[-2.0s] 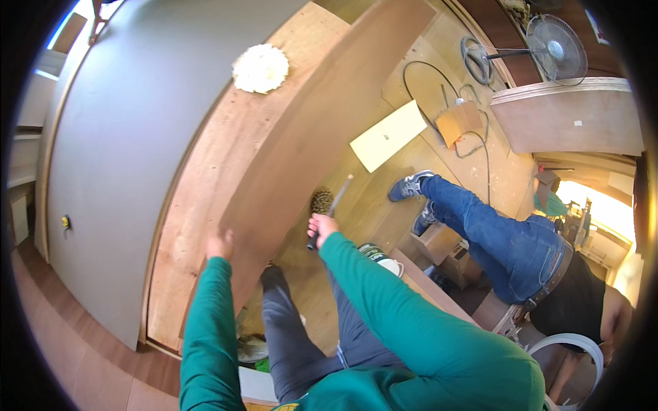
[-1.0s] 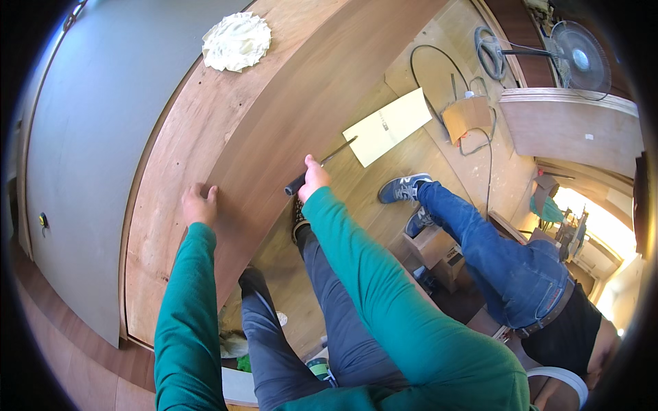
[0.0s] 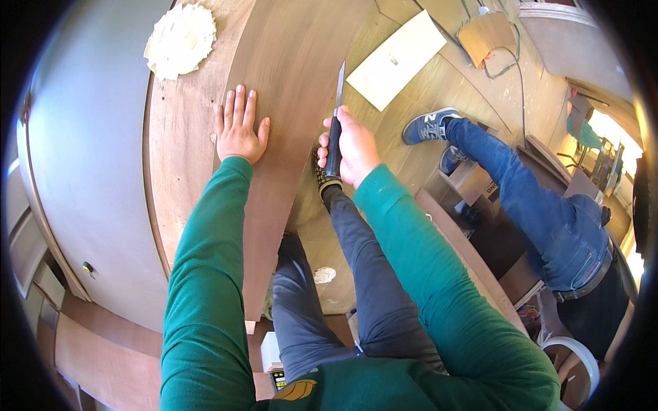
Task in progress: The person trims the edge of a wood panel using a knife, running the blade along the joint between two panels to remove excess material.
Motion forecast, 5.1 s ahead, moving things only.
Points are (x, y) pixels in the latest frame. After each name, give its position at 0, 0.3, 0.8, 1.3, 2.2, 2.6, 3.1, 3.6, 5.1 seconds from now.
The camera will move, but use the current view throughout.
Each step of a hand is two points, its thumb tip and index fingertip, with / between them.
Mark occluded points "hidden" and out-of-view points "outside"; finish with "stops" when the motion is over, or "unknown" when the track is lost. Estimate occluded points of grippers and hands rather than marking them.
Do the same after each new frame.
black-handled knife: (336, 119) (333, 119) (326, 128) (342, 118) (326, 137) (320, 151) (312, 166) (311, 176) (309, 181)
long brown laminated wood panel: (288, 103) (281, 97) hidden hidden hidden (279, 102) hidden hidden (272, 111)
right hand: (342, 110)/(329, 125) (333, 105)/(324, 123) (324, 109)/(316, 128) (343, 116)/(335, 127) (320, 115)/(317, 130) (314, 129)/(312, 143) (306, 145)/(303, 158) (305, 160)/(303, 171) (307, 175)/(312, 156)

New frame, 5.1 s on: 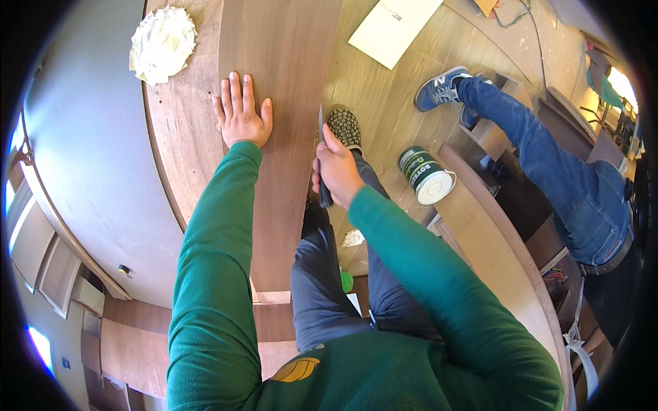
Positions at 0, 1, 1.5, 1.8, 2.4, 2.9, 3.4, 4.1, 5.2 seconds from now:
black-handled knife: (323, 154) (321, 203) (318, 192) (320, 182) (318, 176) (318, 187) (317, 196) (310, 202) (312, 200)
long brown laminated wood panel: (273, 90) (273, 130) (275, 168) hidden hidden hidden (268, 164) (269, 163) hidden
left hand: (266, 100)/(246, 76) (263, 96)/(245, 72) (279, 162)/(264, 141) unknown
right hand: (319, 149)/(322, 129) (318, 205)/(315, 210) (312, 186)/(313, 193) (310, 173)/(311, 179) (310, 163)/(310, 169) (311, 178)/(310, 187) (309, 191)/(308, 200) (302, 191)/(303, 197) (304, 185)/(305, 193)

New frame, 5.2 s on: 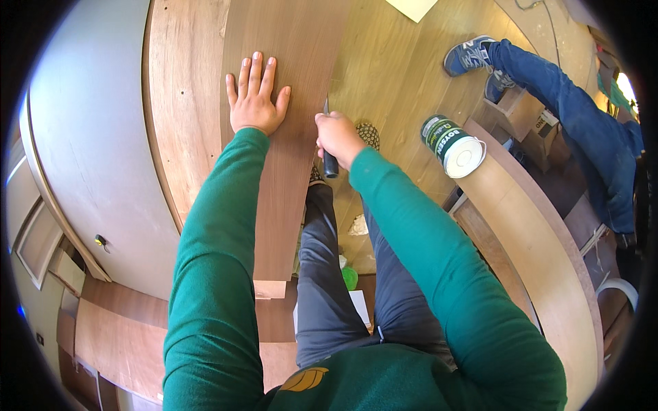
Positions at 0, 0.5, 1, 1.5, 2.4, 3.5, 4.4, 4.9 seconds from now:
black-handled knife: (328, 134) (337, 103) (339, 132) (326, 150) (318, 179) (310, 197) (314, 198) (310, 187)
long brown laminated wood panel: hidden (274, 79) (273, 96) (271, 113) hidden hidden (267, 147) (267, 148)
right hand: (320, 111)/(319, 124) (326, 87)/(325, 102) (331, 123)/(327, 133) (321, 145)/(317, 158) (312, 173)/(305, 183) (306, 188)/(302, 198) (311, 201)/(305, 210) (306, 170)/(301, 183)

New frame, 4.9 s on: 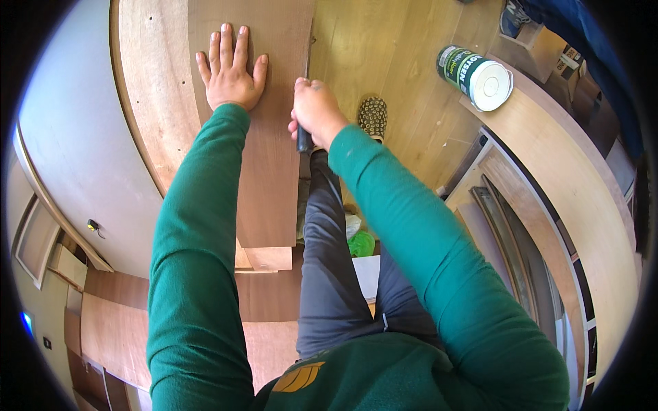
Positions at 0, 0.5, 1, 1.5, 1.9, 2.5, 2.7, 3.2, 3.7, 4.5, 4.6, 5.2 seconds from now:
black-handled knife: (306, 101) (308, 120) (305, 150) (309, 165) (305, 165) (345, 147) (378, 151) (403, 160) (376, 149) (324, 133) (332, 132) (351, 106)
long brown laminated wood panel: (250, 62) (250, 63) (250, 72) (251, 74) (251, 76) (251, 80) (251, 79) (252, 79) (258, 140) (270, 144) (273, 138) (269, 144)
right hand: (299, 78)/(295, 97) (301, 97)/(297, 116) (298, 134)/(295, 153) (301, 163)/(298, 176) (298, 156)/(294, 170) (341, 149)/(337, 163) (373, 152)/(373, 165) (386, 173)/(389, 179) (362, 159)/(354, 162) (300, 127)/(304, 127) (308, 126)/(312, 125) (330, 120)/(330, 110)

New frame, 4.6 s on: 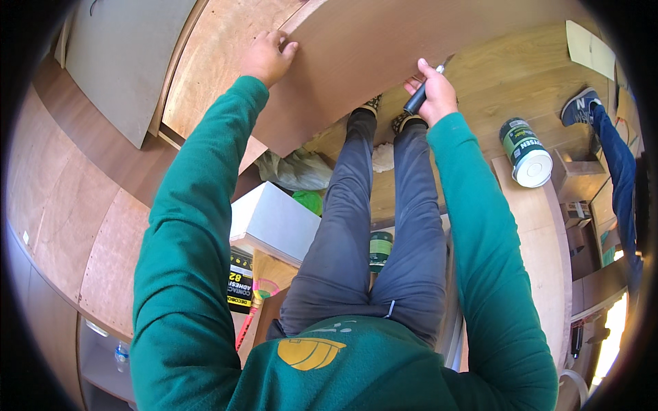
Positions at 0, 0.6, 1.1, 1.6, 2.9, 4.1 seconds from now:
black-handled knife: (429, 82) (465, 83) (449, 97) (423, 90) (458, 71) (474, 67)
long brown laminated wood panel: (380, 36) (385, 33) (389, 38) hidden (390, 22) (390, 26)
left hand: (292, 43)/(281, 37) (359, 35)/(356, 4) (361, 33)/(362, 2) unknown
right hand: (419, 58)/(416, 62) (443, 73)/(442, 69) (447, 93)/(439, 96) (431, 79)/(413, 86) (445, 62)/(451, 62) (480, 55)/(464, 62)

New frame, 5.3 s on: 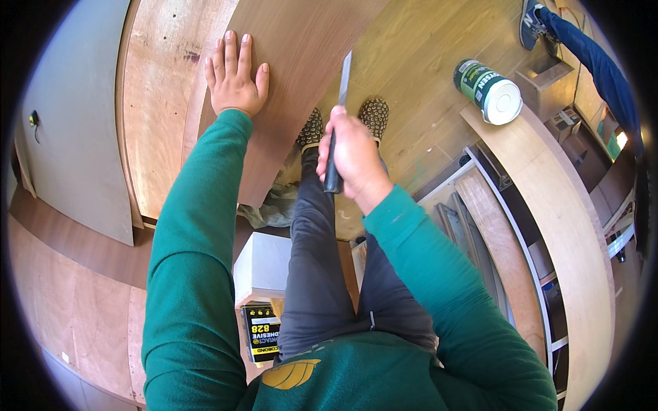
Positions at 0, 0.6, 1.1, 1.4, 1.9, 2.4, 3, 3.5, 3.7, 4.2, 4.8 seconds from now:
black-handled knife: (339, 118) (320, 111) (340, 110) (320, 109) (319, 121) (315, 131) (348, 133) (335, 153) (316, 154) (305, 156) (296, 161)
long brown laminated wood panel: hidden (291, 40) (286, 44) (283, 46) (283, 50) (280, 51) (277, 56) (269, 72) (268, 75) (271, 78) hidden
right hand: (340, 102)/(330, 123) (325, 87)/(317, 103) (339, 102)/(327, 118) (329, 83)/(314, 102) (308, 105)/(310, 117) (304, 118)/(304, 130) (336, 133)/(337, 141) (336, 155)/(327, 169) (317, 149)/(305, 163) (305, 143)/(294, 162) (298, 143)/(286, 163)

